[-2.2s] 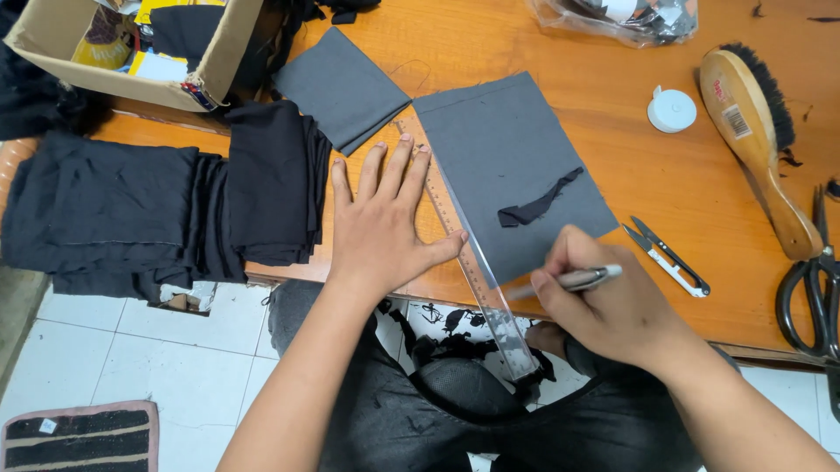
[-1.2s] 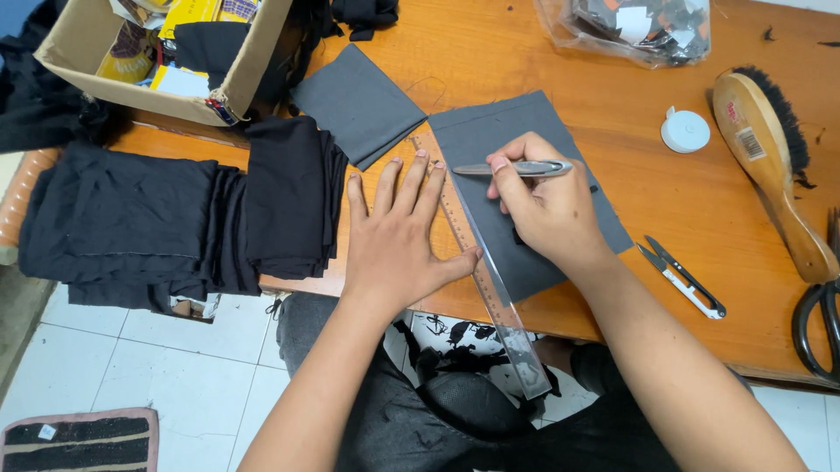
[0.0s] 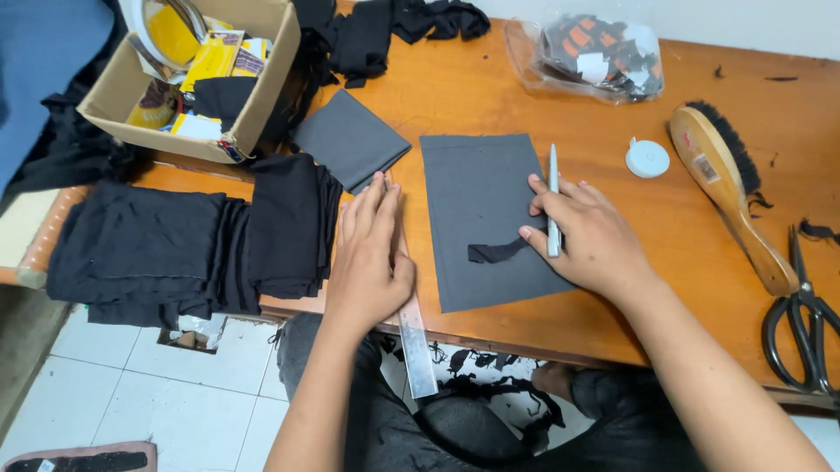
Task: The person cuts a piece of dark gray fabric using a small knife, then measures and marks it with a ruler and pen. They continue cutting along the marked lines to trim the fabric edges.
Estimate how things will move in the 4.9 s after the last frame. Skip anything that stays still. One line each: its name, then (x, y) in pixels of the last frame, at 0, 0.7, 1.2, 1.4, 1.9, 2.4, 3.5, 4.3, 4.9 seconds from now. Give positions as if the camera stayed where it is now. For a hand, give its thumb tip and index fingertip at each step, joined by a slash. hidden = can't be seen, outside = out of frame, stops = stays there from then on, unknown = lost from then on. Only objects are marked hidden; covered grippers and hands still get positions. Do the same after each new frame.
dark gray fabric piece: (492, 220) (520, 192) (522, 203) (500, 218) (494, 218) (494, 218) (490, 261) (491, 280) (491, 282)
clear plastic ruler: (404, 286) (407, 280) (415, 302) (417, 304) (381, 305) (365, 290) stops
silver pen: (554, 201) (599, 187) (665, 183) (666, 181) (639, 197) stops
small thread snips: (656, 291) (656, 291) (656, 291) (656, 291) (656, 291) (663, 332) (551, 432) (518, 430) (516, 428)
left hand: (397, 259)/(396, 185) (448, 272)/(437, 224) (495, 360)/(480, 268) (535, 412)/(525, 315) (401, 289)/(382, 240) (516, 402)/(513, 384) (492, 372)/(500, 371) (488, 395)/(496, 400) (490, 399)/(498, 404)
right hand: (531, 231)/(540, 216) (565, 204)/(579, 189) (643, 203)/(645, 199) (658, 224)/(639, 188) (662, 203)/(666, 174) (670, 345)/(671, 333) (545, 406)/(530, 435) (516, 407)/(516, 447) (515, 409)/(517, 450)

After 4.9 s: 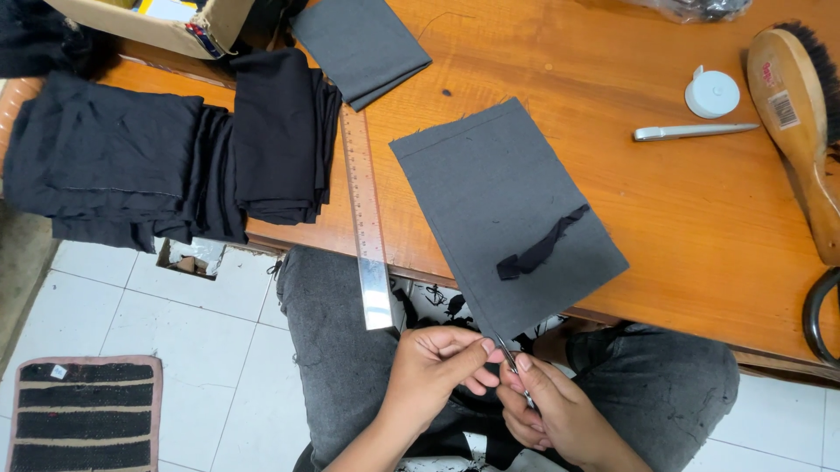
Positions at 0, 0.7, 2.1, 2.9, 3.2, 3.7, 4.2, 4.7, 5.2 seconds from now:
left hand: (493, 344)/(501, 349) (493, 348)/(500, 350) (491, 352)/(494, 357) (491, 355)/(494, 366) (492, 356)/(494, 376) (486, 345)/(482, 365) (483, 346)/(486, 348) (482, 346)/(486, 351) (484, 346)/(489, 361)

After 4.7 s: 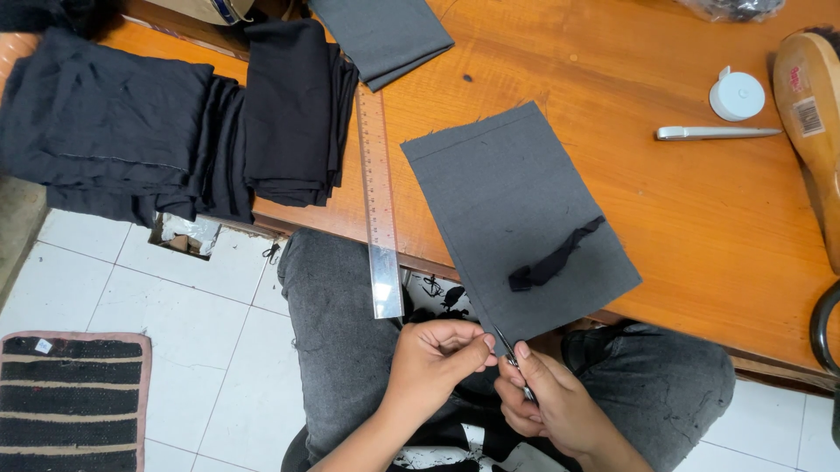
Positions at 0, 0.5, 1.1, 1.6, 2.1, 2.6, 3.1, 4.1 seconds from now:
left hand: (492, 339)/(495, 344) (494, 339)/(498, 354) (494, 340)/(491, 362) (492, 346)/(496, 353) (494, 350)/(490, 359) (494, 352)/(487, 362) (492, 351)/(486, 365) (492, 343)/(482, 356)

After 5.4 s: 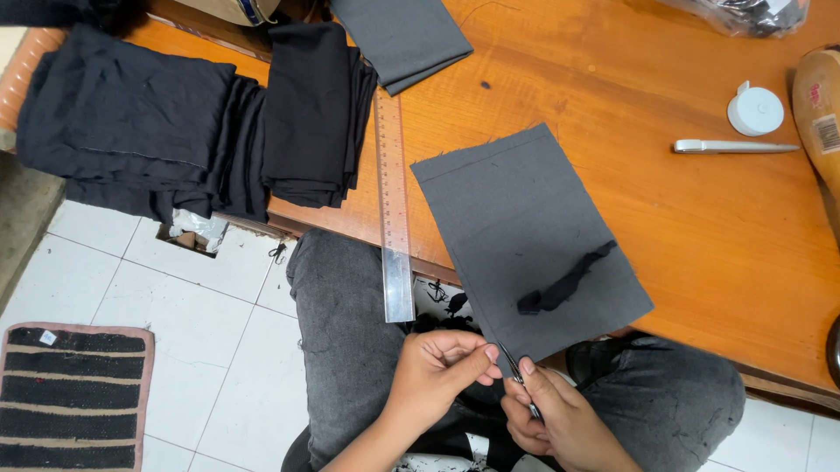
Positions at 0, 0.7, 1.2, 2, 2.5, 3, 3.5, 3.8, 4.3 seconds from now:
left hand: (495, 351)/(499, 355) (498, 352)/(498, 368) (497, 355)/(499, 365) (497, 355)/(496, 369) (497, 359)/(496, 361) (499, 362)/(496, 366) (497, 363)/(494, 370) stops

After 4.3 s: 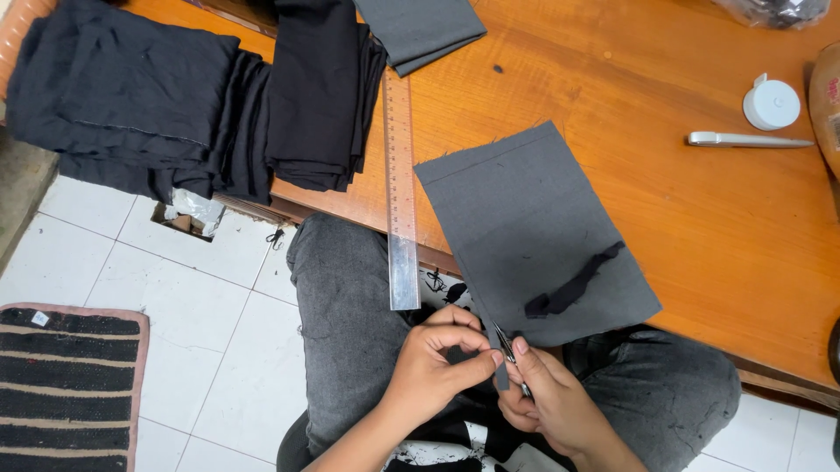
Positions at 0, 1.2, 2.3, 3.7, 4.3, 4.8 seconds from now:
small thread snips: (513, 359) (510, 355) (504, 349) (501, 344) stops
left hand: (502, 355)/(496, 359) (497, 362)/(491, 366) (496, 366)/(491, 370) (496, 375)/(485, 381) (495, 380)/(482, 385) (496, 383)/(483, 387)
right hand: (514, 342)/(523, 394) (512, 336)/(516, 382) (509, 331)/(516, 373) (503, 325)/(514, 369) (500, 321)/(506, 364) (504, 318)/(505, 362)

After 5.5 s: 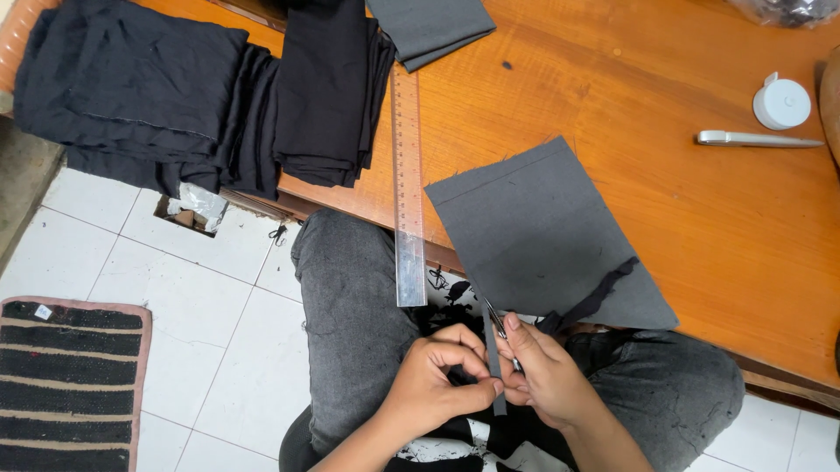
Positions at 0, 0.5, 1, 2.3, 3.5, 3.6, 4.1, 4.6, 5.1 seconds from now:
small thread snips: (503, 332) (503, 330) (504, 328) (500, 324) (496, 322) (495, 322) (493, 319) (490, 317) (489, 312)
left hand: (502, 385)/(490, 388) (504, 391)/(491, 394) (506, 395)/(495, 396) (501, 403)/(490, 404) (498, 410)/(487, 411) stops
right hand: (508, 316)/(512, 357) (508, 315)/(518, 361) (507, 312)/(516, 356) (500, 307)/(507, 350) (498, 306)/(505, 348) (497, 304)/(505, 348) (493, 300)/(501, 345) stops

